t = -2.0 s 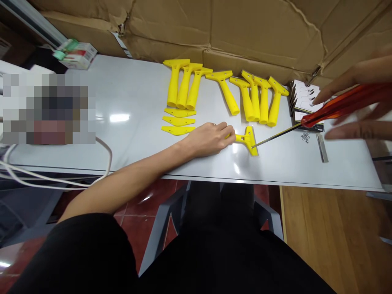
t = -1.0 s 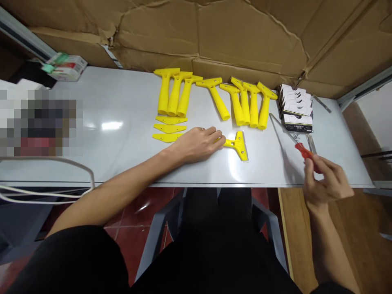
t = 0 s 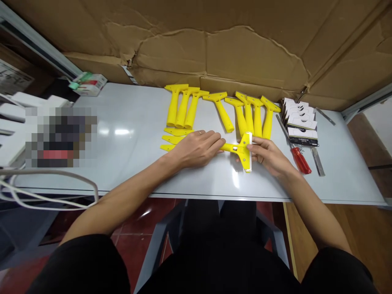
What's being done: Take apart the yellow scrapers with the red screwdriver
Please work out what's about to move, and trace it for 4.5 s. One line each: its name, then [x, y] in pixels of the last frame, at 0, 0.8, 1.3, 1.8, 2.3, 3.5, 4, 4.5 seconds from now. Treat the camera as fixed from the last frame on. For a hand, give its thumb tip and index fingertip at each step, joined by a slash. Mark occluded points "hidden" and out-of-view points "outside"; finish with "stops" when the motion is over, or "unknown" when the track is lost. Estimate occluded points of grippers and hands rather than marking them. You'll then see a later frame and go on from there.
yellow scraper handle: [232, 148] [225, 148] [218, 147] [219, 148] [219, 144] [150, 82] [163, 98] [162, 101]
yellow scraper cover plate: [246, 152] [245, 162] [244, 157] stops
metal scraper blade: [251, 152] [240, 158] [235, 161] [234, 162] [235, 162] [250, 147] [246, 149] [248, 140]
left hand: [225, 149]/[218, 145] [209, 138]/[211, 145] [202, 136]/[209, 141] [203, 135]/[209, 141] [203, 133]/[209, 140] [161, 96]/[156, 88] [164, 99]/[158, 94] [161, 91]/[151, 85]
right hand: [245, 150]/[237, 143] [245, 157]/[233, 154] [242, 159]/[228, 158] [241, 160]/[228, 156] [243, 158]/[231, 153] [255, 151]/[247, 143] [250, 154]/[242, 146] [250, 150]/[250, 138]

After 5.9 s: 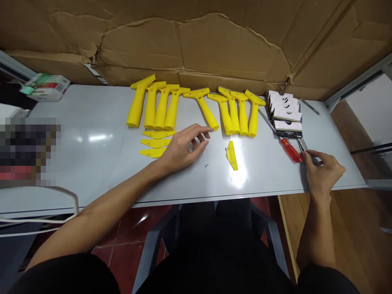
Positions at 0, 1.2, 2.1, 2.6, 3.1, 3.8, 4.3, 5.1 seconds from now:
yellow scraper cover plate: [232, 155] [234, 149] [152, 170] [155, 185] [157, 172] [153, 162] stops
small metal screws: [206, 165] [206, 165] [208, 161] [212, 163] [216, 164] hidden hidden [236, 163]
left hand: [206, 142]/[215, 133] [210, 162]/[211, 160] [136, 173]/[141, 171] [143, 196]/[154, 193] [142, 172]/[154, 169] [145, 169]/[148, 165] [171, 156]/[176, 142] [153, 164]/[158, 153]
right hand: [302, 154]/[308, 151] [243, 157]/[238, 151] [228, 169]/[209, 155] [226, 169]/[209, 162] [237, 173]/[218, 164] [244, 174]/[226, 167] [244, 177]/[233, 169] [248, 164]/[243, 167]

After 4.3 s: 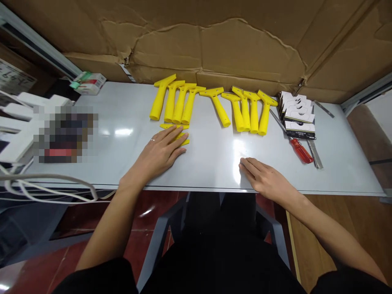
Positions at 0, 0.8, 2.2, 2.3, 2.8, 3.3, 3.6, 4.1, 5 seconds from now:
yellow scraper cover plate: [171, 151] [171, 152] [161, 151] stops
small metal screws: hidden [246, 158] [293, 147] [308, 140] [303, 142] hidden hidden hidden hidden
black and white blade packet: [300, 129] [300, 129] [300, 129] [300, 129] [300, 129] [301, 127] [301, 124] [309, 112] [302, 98]
left hand: [185, 147]/[190, 135] [170, 153]/[175, 144] [194, 158]/[199, 158] [194, 158]/[199, 158] [194, 157]/[198, 157] [193, 157]/[197, 158] [193, 157]/[197, 158] [192, 156]/[197, 156] [191, 154]/[196, 155]
right hand: [252, 172]/[242, 164] [257, 162]/[252, 164] [289, 154]/[286, 152] [306, 147]/[305, 144] [305, 145]/[300, 143] [300, 136]/[297, 123] [298, 132]/[294, 117] [313, 114]/[313, 103] [302, 97]/[309, 94]

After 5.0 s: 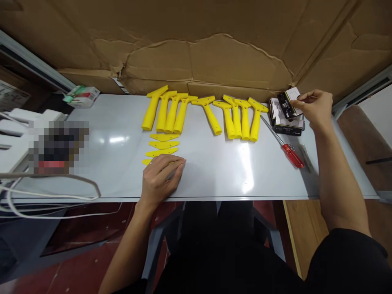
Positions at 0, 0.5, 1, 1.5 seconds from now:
yellow scraper: [210, 114] [210, 114] [207, 109] [204, 120]
left hand: [181, 165]/[186, 165] [188, 157]/[193, 157] [218, 122]/[218, 117] [198, 138]/[207, 128]
right hand: [290, 102]/[296, 99] [281, 117]/[283, 119] [232, 143]/[228, 125] [236, 137]/[233, 121]

